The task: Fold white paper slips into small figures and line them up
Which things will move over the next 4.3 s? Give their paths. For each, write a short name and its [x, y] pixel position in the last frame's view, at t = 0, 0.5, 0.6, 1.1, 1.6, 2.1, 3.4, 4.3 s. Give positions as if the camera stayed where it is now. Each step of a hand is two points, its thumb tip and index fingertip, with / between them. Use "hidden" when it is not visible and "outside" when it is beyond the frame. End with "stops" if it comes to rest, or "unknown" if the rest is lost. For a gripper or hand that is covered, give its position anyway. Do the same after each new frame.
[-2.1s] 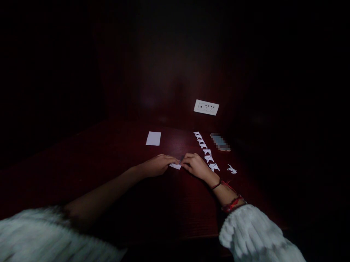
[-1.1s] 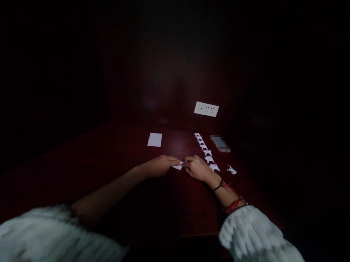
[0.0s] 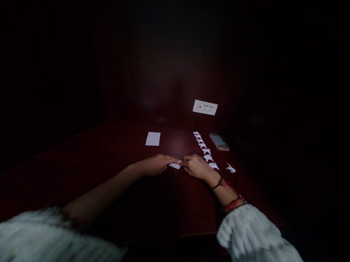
left hand: [167, 166]/[181, 163] [165, 165]/[180, 163] [166, 165]/[180, 164] [171, 166]/[182, 169] [173, 168]/[182, 171] [173, 167]/[182, 170] [170, 167]/[184, 171] [168, 168]/[182, 171]

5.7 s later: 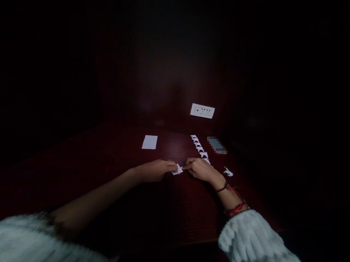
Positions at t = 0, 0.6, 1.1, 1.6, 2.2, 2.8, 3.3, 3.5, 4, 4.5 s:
folded white paper slip: [178, 170] [178, 170] [178, 170] [178, 169] [177, 170] [178, 169] [177, 170] [177, 170] [175, 161] [176, 168]
left hand: [165, 172]/[179, 174] [164, 172]/[179, 174] [165, 172]/[180, 174] [165, 171]/[179, 174] [165, 171]/[179, 173] [165, 171]/[179, 172] [165, 171]/[179, 172] [164, 171]/[179, 171] [166, 167]/[178, 165] [169, 169]/[177, 168]

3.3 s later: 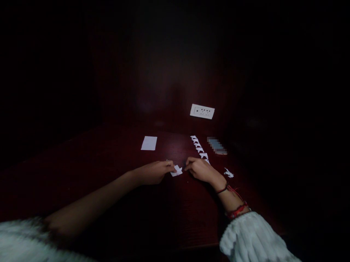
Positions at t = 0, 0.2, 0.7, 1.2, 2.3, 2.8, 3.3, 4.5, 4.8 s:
folded white paper slip: [177, 171] [177, 171] [175, 163] [175, 169] [178, 173] stops
left hand: [164, 173]/[178, 174] [163, 173]/[178, 173] [165, 168]/[177, 166] [168, 171]/[177, 169] [166, 174]/[180, 175] stops
right hand: [190, 169]/[183, 171] [190, 166]/[182, 165] [187, 170]/[179, 166] [187, 168]/[180, 164] [183, 170]/[182, 168] [183, 172]/[182, 174] [184, 173]/[181, 175] [190, 171]/[185, 173] [189, 172]/[179, 172]

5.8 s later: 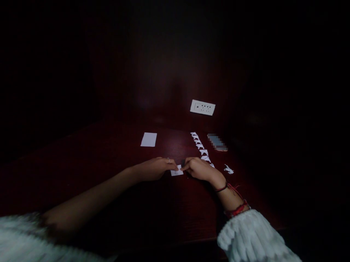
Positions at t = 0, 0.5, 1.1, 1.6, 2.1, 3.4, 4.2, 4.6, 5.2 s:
left hand: [165, 169]/[180, 171] [163, 170]/[179, 172] [160, 173]/[178, 172] [157, 172]/[178, 170] [158, 173]/[181, 170] [158, 169]/[178, 171] [158, 169]/[178, 171] [159, 168]/[178, 171] [164, 167]/[175, 166]
right hand: [188, 169]/[181, 171] [186, 167]/[179, 164] [183, 167]/[177, 166] [183, 165]/[182, 168] [182, 164]/[182, 166] [184, 169]/[179, 170] [187, 170]/[181, 171] [186, 170]/[178, 170] [182, 170]/[176, 166]

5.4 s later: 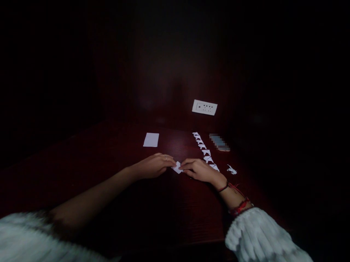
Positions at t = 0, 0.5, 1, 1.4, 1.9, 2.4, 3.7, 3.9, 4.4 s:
folded white paper slip: [177, 167] [178, 167] [178, 167] [179, 166] [178, 165] [179, 164] [178, 162] [180, 159] [183, 163]
left hand: [166, 168]/[179, 168] [162, 168]/[179, 166] [161, 167]/[179, 169] [160, 166]/[179, 168] [161, 165]/[180, 163] [161, 165]/[179, 164] [176, 162]/[177, 161] [175, 155]/[178, 145] [175, 173]/[181, 168]
right hand: [186, 171]/[179, 169] [190, 170]/[180, 171] [191, 170]/[180, 170] [193, 169]/[180, 167] [192, 166]/[179, 164] [191, 165]/[179, 163] [184, 166]/[180, 164] [185, 159]/[184, 162] [189, 164]/[188, 159]

